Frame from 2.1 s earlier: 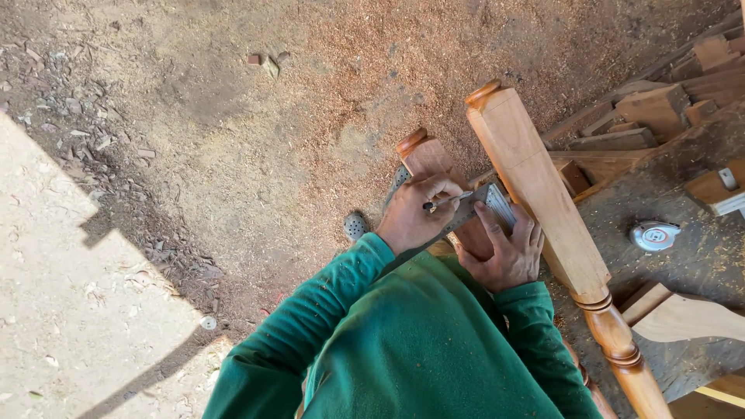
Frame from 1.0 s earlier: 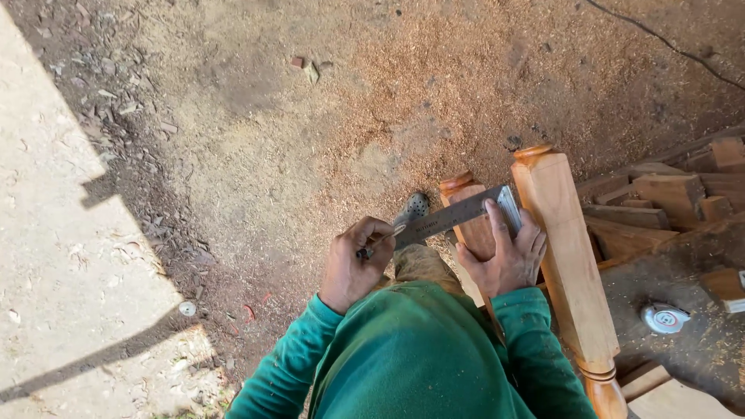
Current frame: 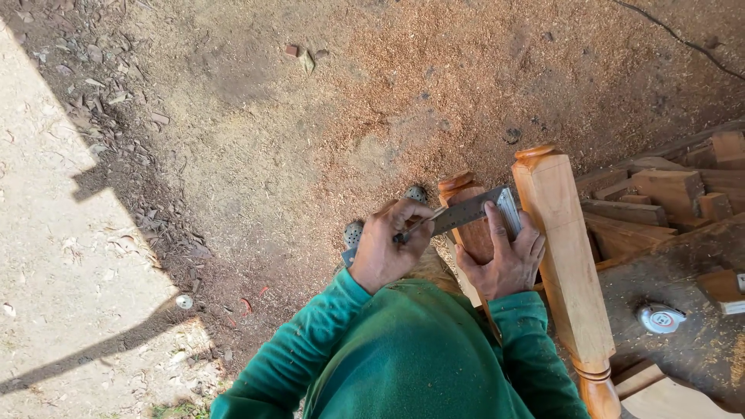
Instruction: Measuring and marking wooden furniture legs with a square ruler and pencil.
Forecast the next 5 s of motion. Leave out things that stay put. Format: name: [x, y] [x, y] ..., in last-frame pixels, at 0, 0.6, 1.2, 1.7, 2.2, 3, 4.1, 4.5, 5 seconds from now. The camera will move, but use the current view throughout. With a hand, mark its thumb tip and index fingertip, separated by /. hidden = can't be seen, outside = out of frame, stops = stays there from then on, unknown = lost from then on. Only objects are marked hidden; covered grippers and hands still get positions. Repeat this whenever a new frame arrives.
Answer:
turned wooden leg, golden varnish: [480, 250] [480, 250] [480, 250] [480, 250] [530, 353] [547, 351] [527, 344] [524, 351] [532, 357]
metal try square: [463, 212] [485, 205] [484, 225] [421, 170] [450, 160] [485, 152] [469, 170] [461, 175] [455, 172]
thin silver pencil: [419, 225] [457, 205] [428, 205] hidden hidden hidden hidden hidden hidden
left hand: [428, 226]/[432, 218] [464, 209]/[471, 199] [456, 253]/[439, 213] [423, 206]/[425, 206] [453, 189]/[449, 181] [486, 178]/[475, 176] [474, 197]/[461, 192] [474, 201]/[446, 197] [469, 193]/[443, 193]
right hand: [457, 244]/[488, 203] [458, 243]/[487, 203] [513, 245]/[509, 219] [636, 392]/[673, 387] outside outside [531, 415]/[564, 399] [532, 413]/[565, 402] outside/[581, 411]

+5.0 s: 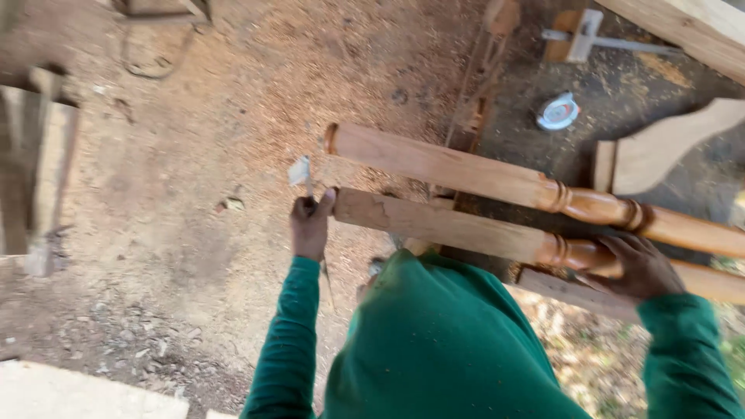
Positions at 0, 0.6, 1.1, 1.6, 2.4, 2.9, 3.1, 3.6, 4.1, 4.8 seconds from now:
metal try square: [309, 192] [300, 142] [314, 118] [318, 110] [318, 117] [315, 124] [318, 116] [328, 109] [327, 106] [321, 108]
left hand: [329, 193]/[322, 209] [323, 147]/[308, 160] [331, 122]/[320, 142] [331, 118]/[326, 138] [325, 148]/[321, 134] [327, 147]/[321, 134] [322, 121]/[321, 137] [335, 113]/[331, 131] [332, 122]/[325, 132] [336, 123]/[328, 126]
right hand: [590, 276]/[599, 235] [572, 222]/[584, 182] [566, 222]/[580, 182] [569, 222]/[580, 183] [562, 224]/[581, 186] [564, 221]/[579, 184] [559, 222]/[575, 186] [562, 223]/[571, 185] [559, 229]/[568, 193] [560, 219]/[570, 190]

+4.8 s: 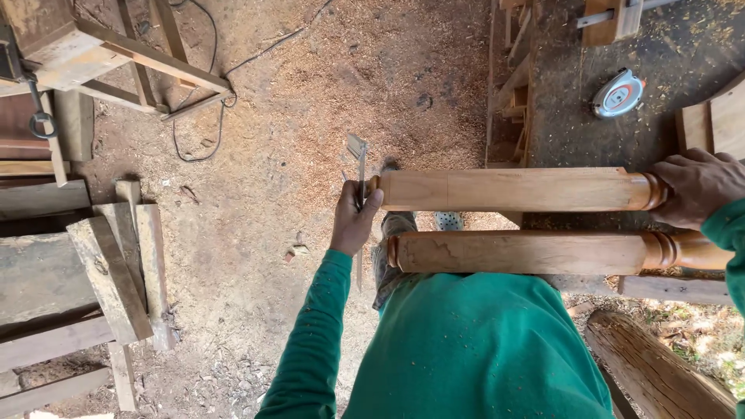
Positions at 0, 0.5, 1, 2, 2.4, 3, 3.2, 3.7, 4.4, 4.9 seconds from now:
turned wooden leg, reddish with small holes: [570, 190] [574, 192] [583, 205] [566, 178] stops
metal try square: [361, 180] [362, 173] [374, 173] [357, 132] [398, 144] [471, 159] [454, 147] [447, 140] [454, 121] [458, 122]
thin silver pencil: hidden [349, 161] hidden hidden [351, 145] [369, 229] [390, 231] [423, 229] [420, 189] [423, 190]
left hand: [379, 192]/[372, 193] [378, 185]/[369, 186] [385, 177]/[377, 192] [369, 131]/[361, 149] [379, 173]/[374, 150] [380, 202]/[388, 207] [411, 212]/[396, 220] [449, 196]/[446, 207] [444, 182]/[448, 191] [450, 183]/[454, 191]
right hand: [653, 211]/[655, 176] [660, 213]/[660, 181] [659, 229]/[655, 190] [639, 203]/[633, 159] [534, 180]/[566, 115] [501, 235]/[507, 194] [482, 212]/[488, 184] [465, 214]/[482, 175] [469, 189]/[441, 147] [464, 186]/[439, 143]

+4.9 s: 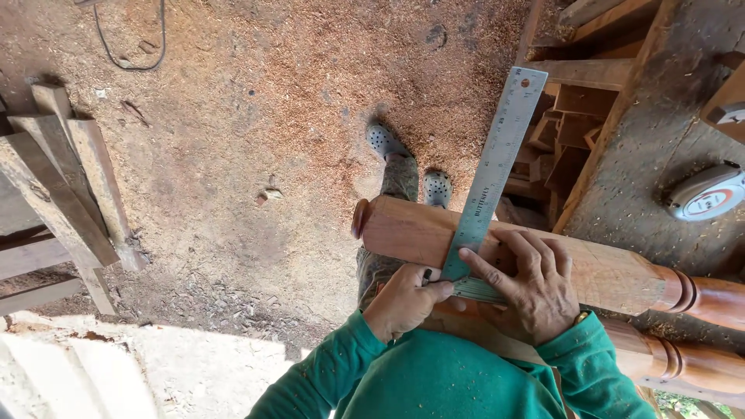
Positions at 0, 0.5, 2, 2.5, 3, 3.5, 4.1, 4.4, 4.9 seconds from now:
metal try square: [484, 198] [484, 195] [479, 204] [439, 189] [411, 182] [412, 178] [413, 178] [407, 185] [360, 373]
thin silver pencil: [423, 279] [422, 279] [414, 318] [319, 329] [318, 277] [341, 255] [339, 256] [302, 329] [307, 370]
left hand: [458, 279]/[461, 292] [458, 279]/[456, 286] [429, 336]/[423, 323] [344, 313]/[348, 309] [325, 305]/[320, 285] [347, 283]/[341, 260] [344, 279]/[341, 257] [323, 305]/[323, 322] [367, 355]/[343, 342]
right hand: [475, 290]/[457, 249] [461, 297]/[460, 249] [466, 303]/[460, 254] [433, 295]/[406, 250] [410, 286]/[379, 242] [403, 284]/[377, 241] [403, 282]/[378, 241] [399, 276]/[378, 243] [404, 394]/[404, 376]

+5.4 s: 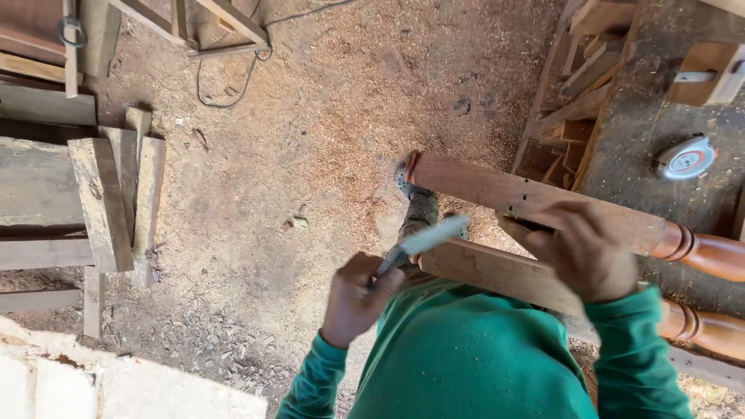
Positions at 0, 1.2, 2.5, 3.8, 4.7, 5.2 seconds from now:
turned wooden leg, golden varnish: [565, 291] [565, 291] [565, 291] [612, 301] [617, 302] [636, 302]
turned wooden leg, reddish with small holes: [611, 223] [611, 223] [611, 223] [595, 235] [588, 242] [592, 229]
metal try square: [405, 248] [426, 135] outside outside stops
left hand: [400, 274]/[388, 284] [402, 155]/[407, 153] outside [453, 205]/[471, 171] [466, 228]/[479, 187] [467, 184]/[465, 189]
right hand: [532, 239]/[543, 214] [455, 317]/[466, 306] [375, 257]/[387, 262] [436, 269]/[444, 265] [435, 260]/[447, 257] [447, 259]/[462, 254]

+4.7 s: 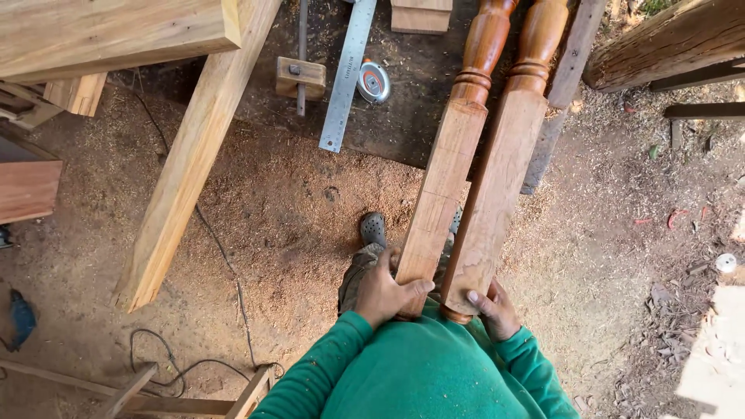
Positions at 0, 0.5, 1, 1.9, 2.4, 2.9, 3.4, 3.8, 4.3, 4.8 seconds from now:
turned wooden leg, reddish with small holes: [454, 142] [440, 139] [439, 141] [451, 145] [459, 145] [472, 141] stops
left hand: [433, 284]/[397, 251] [393, 272]/[398, 264] [395, 273]/[400, 265] [423, 292]/[390, 263] [423, 299]/[406, 274] [440, 290]/[421, 275] [439, 287]/[419, 274] [443, 286]/[422, 271] [441, 291]/[418, 272] [320, 105]/[299, 109]
right hand: [469, 294]/[468, 272] [465, 299]/[462, 274] [492, 309]/[470, 286] [459, 298]/[458, 274] [461, 295]/[463, 268] [458, 299]/[463, 268] [461, 301]/[463, 268] [462, 299]/[463, 270] [462, 289]/[459, 271] [536, 293]/[535, 283]

